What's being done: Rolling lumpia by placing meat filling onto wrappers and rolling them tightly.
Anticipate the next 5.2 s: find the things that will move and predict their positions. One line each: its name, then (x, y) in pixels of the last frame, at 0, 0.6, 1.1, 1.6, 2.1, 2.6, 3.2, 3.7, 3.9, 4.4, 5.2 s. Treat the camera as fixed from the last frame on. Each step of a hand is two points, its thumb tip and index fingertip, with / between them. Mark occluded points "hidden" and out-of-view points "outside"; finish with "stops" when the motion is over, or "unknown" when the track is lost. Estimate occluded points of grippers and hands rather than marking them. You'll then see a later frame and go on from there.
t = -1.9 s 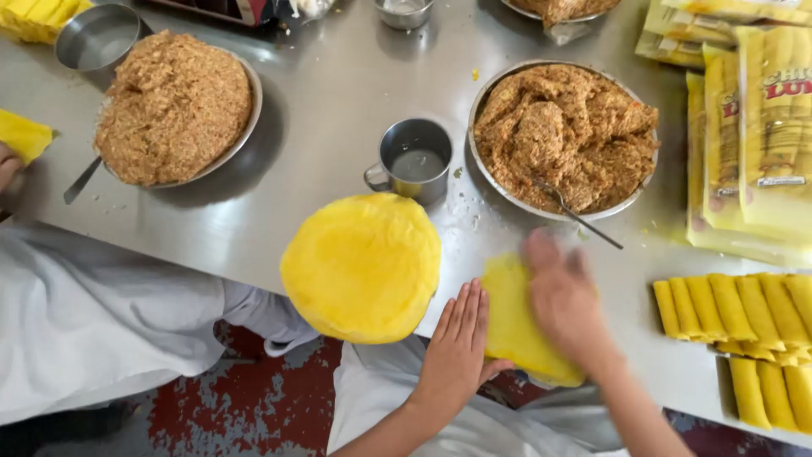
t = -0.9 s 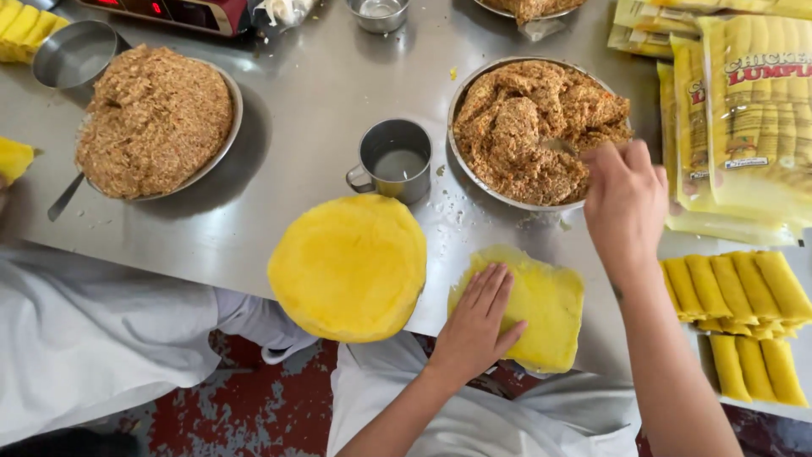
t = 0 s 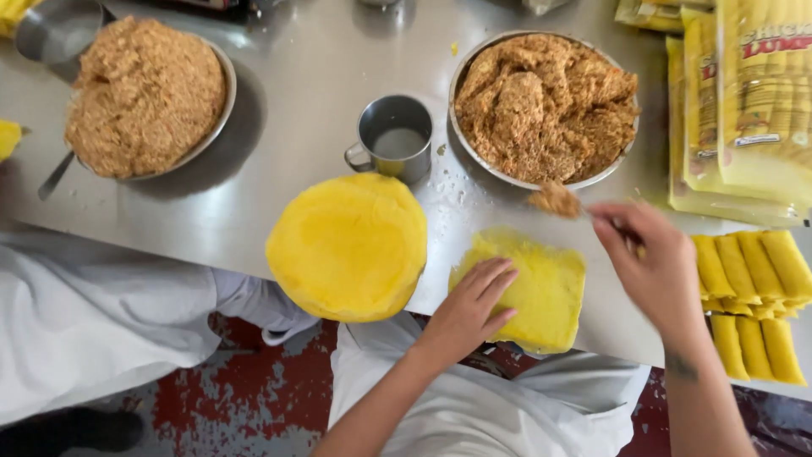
metal fork: (594, 215) (558, 319) (555, 309) (575, 195) (572, 188) stops
yellow lumpia wrapper: (520, 292) (520, 292) (520, 292) (517, 299) (517, 279) (527, 279) (528, 273) (530, 277) (522, 277) (521, 278) (526, 248)
portion of meat filling: (553, 201) (512, 319) (515, 322) (515, 322) hidden hidden hidden hidden hidden hidden hidden
left hand: (514, 313)/(514, 271) (461, 324)/(492, 284) (461, 322)/(491, 284) (499, 331)/(492, 325) (516, 329)/(527, 296) (490, 300)/(491, 267) (496, 294)/(508, 276) (490, 306)/(491, 279) (522, 323)/(527, 302) (511, 321)/(517, 291) (516, 250)/(516, 246)
right hand: (597, 228)/(592, 212) (576, 330)/(569, 321) (562, 322)/(557, 310) (592, 213)/(573, 200) (530, 331)/(534, 282) (567, 329)/(544, 300) (546, 305)/(547, 297) (558, 312)/(581, 311) (543, 315)/(565, 293) (517, 324)/(526, 295) (538, 252)/(538, 250)

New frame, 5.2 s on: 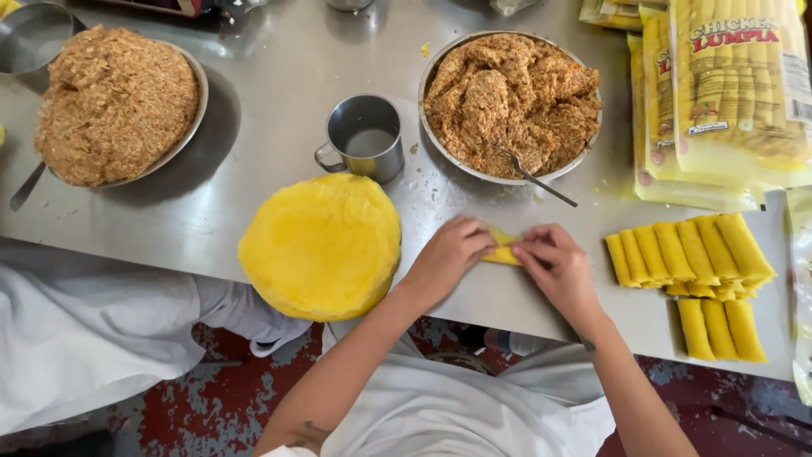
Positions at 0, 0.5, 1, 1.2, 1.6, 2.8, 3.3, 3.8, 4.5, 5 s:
yellow lumpia wrapper: (502, 248) (501, 239) (504, 277) (512, 320) (519, 331) hidden hidden hidden hidden hidden
yellow lumpia wrapper: (320, 246) (320, 246) (320, 246) (320, 246) (320, 246) (365, 236) (444, 263) (468, 271) (460, 275) (455, 293)
left hand: (493, 250)/(493, 247) (487, 234)/(492, 230) (499, 282)/(502, 265) (495, 331)/(504, 313) (502, 336)/(507, 308) (386, 282)/(383, 267) (481, 288)/(493, 268) (509, 322)/(512, 298) (492, 309)/(491, 293) (479, 310)/(479, 299)
right hand: (515, 251)/(515, 249) (516, 240)/(510, 233) (508, 284)/(504, 266) (521, 335)/(518, 306) (521, 356)/(522, 310) (489, 339)/(482, 321) (496, 315)/(499, 285) (529, 328)/(525, 308) (507, 324)/(505, 318) (522, 334)/(517, 306)

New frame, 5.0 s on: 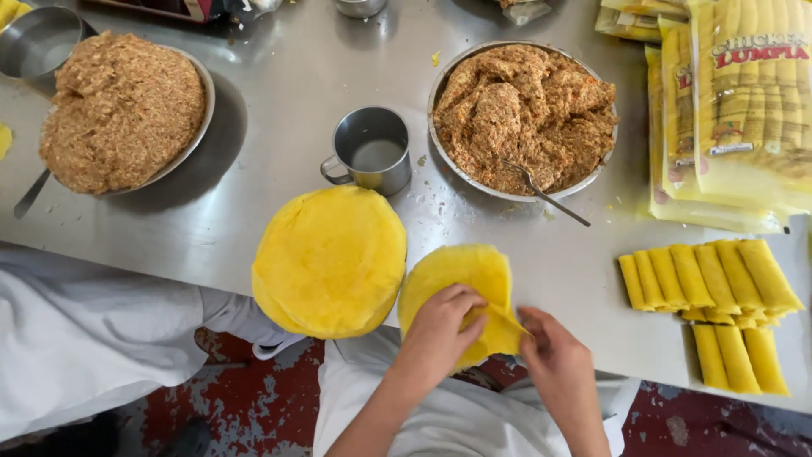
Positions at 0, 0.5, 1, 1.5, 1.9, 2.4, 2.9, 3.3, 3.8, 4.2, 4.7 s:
yellow lumpia wrapper: (457, 303) (463, 310) (422, 312) (213, 366) (383, 356) (479, 368) (501, 303) (498, 308) (488, 301) (499, 307) (499, 297)
yellow lumpia wrapper: (497, 330) (496, 331) (570, 343) (348, 258) (329, 264) stops
left hand: (482, 321)/(482, 309) (500, 298)/(498, 292) (350, 281)/(353, 267) (123, 382)/(156, 369) (397, 399)/(403, 357) (450, 348)/(437, 350) (511, 311)/(498, 257) (480, 348)/(492, 293) (493, 365)/(508, 322) (517, 378)/(488, 297) (517, 358)/(534, 318)
right hand: (526, 345)/(521, 315) (521, 312)/(528, 291) (635, 329)/(632, 331) (389, 306)/(381, 240) (395, 399)/(389, 319) (532, 370)/(533, 358) (533, 307)/(542, 266) (383, 185)/(385, 168) (438, 182)/(444, 161) (525, 282)/(515, 247) (544, 250)/(517, 228)

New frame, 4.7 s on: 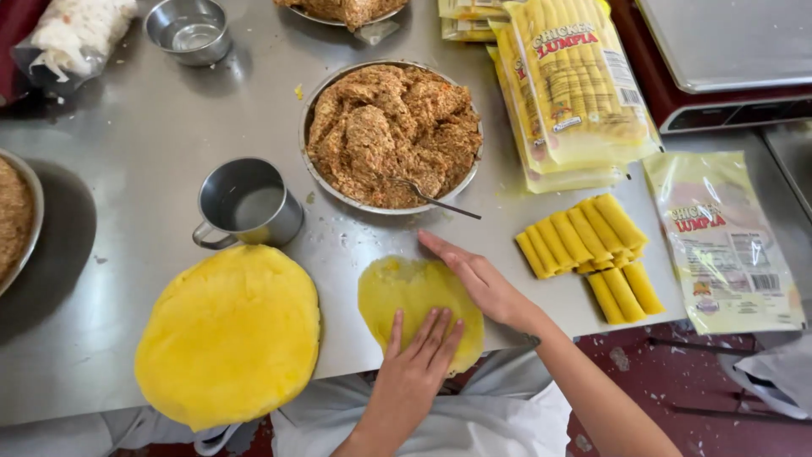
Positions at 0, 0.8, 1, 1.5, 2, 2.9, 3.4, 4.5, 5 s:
metal fork: (441, 203) (441, 203) (440, 207) (437, 189) (441, 204) (474, 327) (453, 218) (452, 337) (471, 232)
portion of meat filling: hidden hidden hidden hidden (412, 199) (429, 342) (434, 341) (420, 347) (427, 341)
left hand: (453, 363)/(457, 320) (438, 354)/(391, 302) (435, 330)/(422, 292) (461, 361)/(451, 305) (460, 361)/(451, 306) (409, 377)/(398, 314) (407, 373)/(407, 322) (406, 380)/(398, 316) (424, 364)/(414, 366)
right hand: (449, 256)/(422, 240) (428, 281)/(413, 245) (450, 223)/(445, 198) (473, 201)/(440, 183) (458, 207)/(436, 197) (496, 329)/(484, 320) (473, 219)/(464, 211) (464, 335)/(457, 329) (492, 240)/(478, 231)

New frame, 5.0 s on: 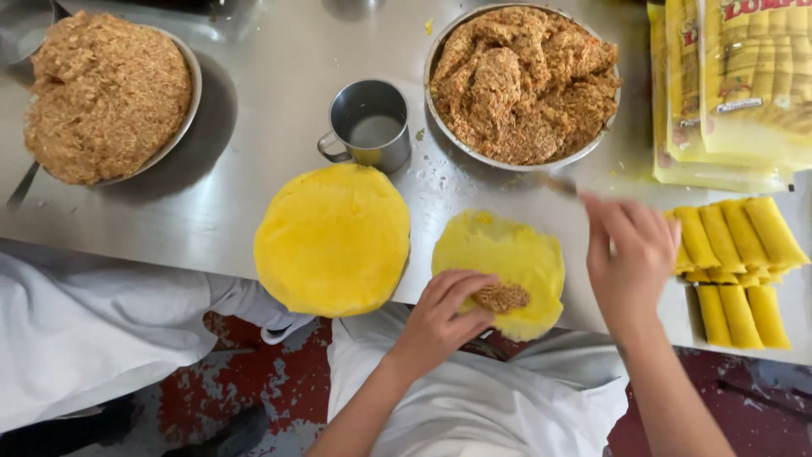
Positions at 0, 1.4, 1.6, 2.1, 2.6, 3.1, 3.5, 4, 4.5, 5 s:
metal fork: (581, 196) (545, 163) stops
yellow lumpia wrapper: (497, 274) (493, 246) (490, 248) (495, 252) (492, 245) (493, 238) (492, 231) (493, 225) (492, 208) (498, 254)
left hand: (492, 318)/(482, 317) (466, 260)/(478, 253) (466, 259)/(481, 246) (451, 276)/(437, 277) (499, 296)/(495, 269) (486, 263)/(488, 255) (487, 246)/(488, 236) (481, 239)/(484, 212) (491, 217)/(492, 205) (490, 262)/(495, 240)
right hand: (598, 212)/(585, 199) (521, 264)/(520, 268) (511, 262)/(512, 269) (540, 278)/(553, 283) (506, 286)/(506, 268) (506, 265)/(508, 256) (502, 255)/(496, 233) (508, 233)/(501, 212) (502, 217)/(497, 202) (485, 268)/(495, 234)

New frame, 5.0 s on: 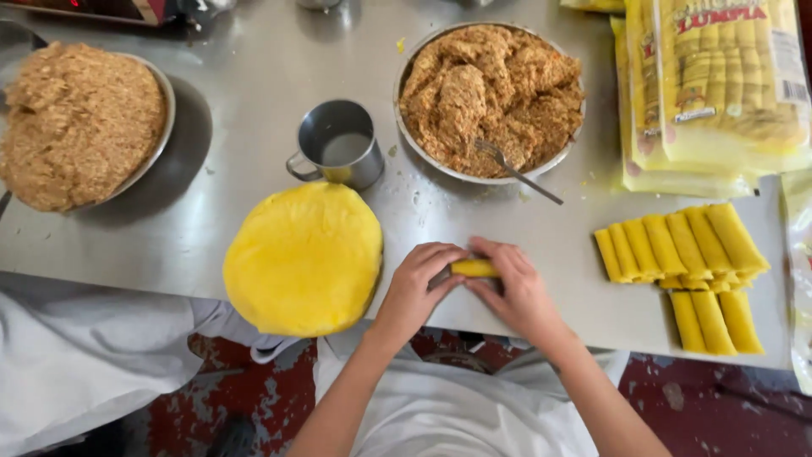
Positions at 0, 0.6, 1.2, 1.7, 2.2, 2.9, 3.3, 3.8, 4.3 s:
yellow lumpia wrapper: (475, 268) (737, 332) (739, 318) hidden hidden hidden hidden hidden hidden
left hand: (466, 276)/(470, 254) (445, 294)/(449, 276) (320, 272)/(323, 275) (356, 299)/(344, 276) (342, 277)/(344, 273) (354, 312)/(353, 304) (359, 297)/(353, 298) (316, 308)/(320, 263) (322, 266)/(308, 243)
right hand: (463, 282)/(471, 248) (727, 347)/(770, 329) (737, 319)/outside (524, 321)/(518, 313) (387, 287)/(376, 271) (390, 275)/(371, 285) (371, 293)/(366, 297) (376, 267)/(373, 256) (396, 264)/(383, 249)

